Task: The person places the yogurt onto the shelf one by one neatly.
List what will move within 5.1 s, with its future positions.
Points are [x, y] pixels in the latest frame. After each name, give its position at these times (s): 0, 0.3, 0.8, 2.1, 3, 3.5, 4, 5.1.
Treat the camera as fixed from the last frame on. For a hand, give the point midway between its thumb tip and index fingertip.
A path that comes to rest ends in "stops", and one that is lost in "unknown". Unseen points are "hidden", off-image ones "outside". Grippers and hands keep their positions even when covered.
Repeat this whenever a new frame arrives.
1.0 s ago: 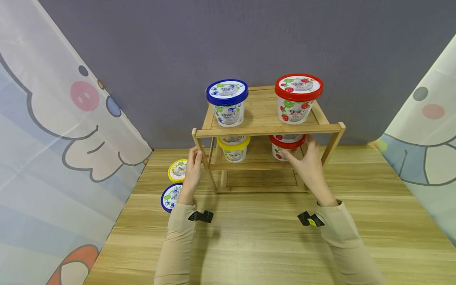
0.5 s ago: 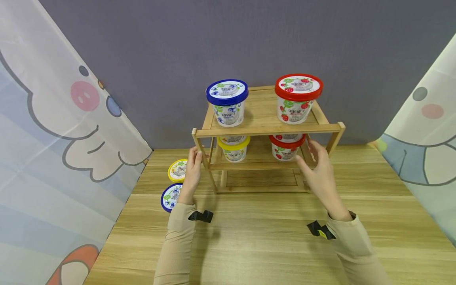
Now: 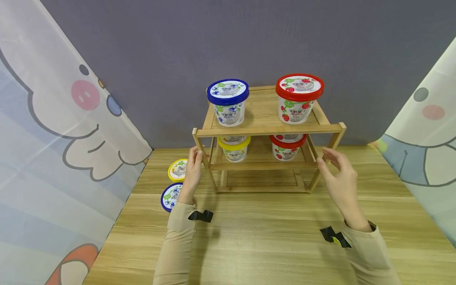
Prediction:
left hand: [200, 149] [200, 150] [200, 150] [200, 149] [198, 150] [191, 158] [178, 168] [171, 194]
right hand: [326, 154] [339, 155] [346, 150] [338, 144] stops

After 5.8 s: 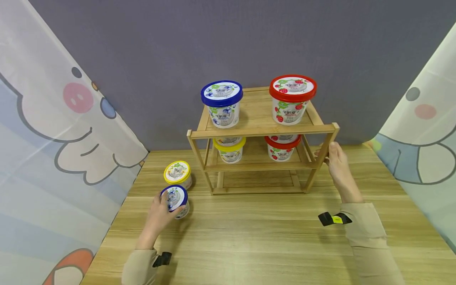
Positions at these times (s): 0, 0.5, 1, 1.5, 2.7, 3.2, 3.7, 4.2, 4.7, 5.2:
blue-lidded yogurt cup: [176, 201] [176, 201] [177, 200] [179, 200] [180, 201] [180, 201] [181, 199] [189, 195] [207, 194] [227, 191]
left hand: [170, 202] [170, 203] [172, 205] [173, 204] [171, 201] [173, 203] [174, 202] [183, 199] [203, 198] [224, 195]

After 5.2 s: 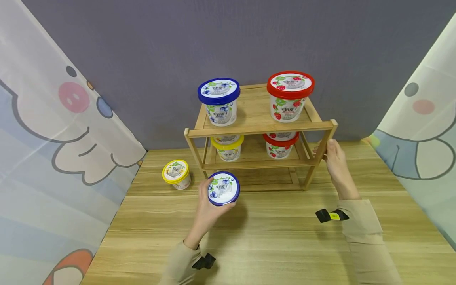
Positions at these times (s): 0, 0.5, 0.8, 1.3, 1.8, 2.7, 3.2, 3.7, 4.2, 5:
blue-lidded yogurt cup: [224, 190] [244, 189] [253, 189] [267, 188] [274, 183] [280, 174] stops
left hand: [222, 193] [244, 192] [254, 192] [268, 190] [276, 184] [282, 172] [284, 170] [282, 167] stops

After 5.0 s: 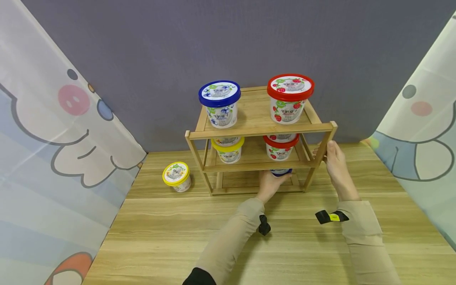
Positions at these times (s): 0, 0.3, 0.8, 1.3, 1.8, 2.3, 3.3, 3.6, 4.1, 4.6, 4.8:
left hand: [285, 167] [282, 167] [277, 170] [269, 177] [266, 185] [248, 194] [198, 192] [182, 188] [170, 182] [169, 177] [170, 176]

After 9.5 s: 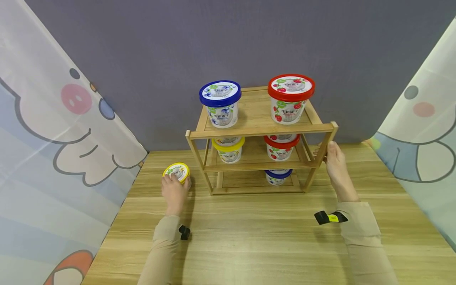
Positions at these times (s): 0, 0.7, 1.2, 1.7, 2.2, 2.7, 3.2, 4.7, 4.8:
yellow-lidded yogurt cup: [177, 177] [178, 177] [178, 177] [177, 177] [176, 176] [174, 178] [175, 182] [224, 193] [226, 193]
left hand: [176, 178] [172, 176] [170, 177] [170, 178] [169, 178] [167, 179] [167, 184] [220, 197] [223, 196]

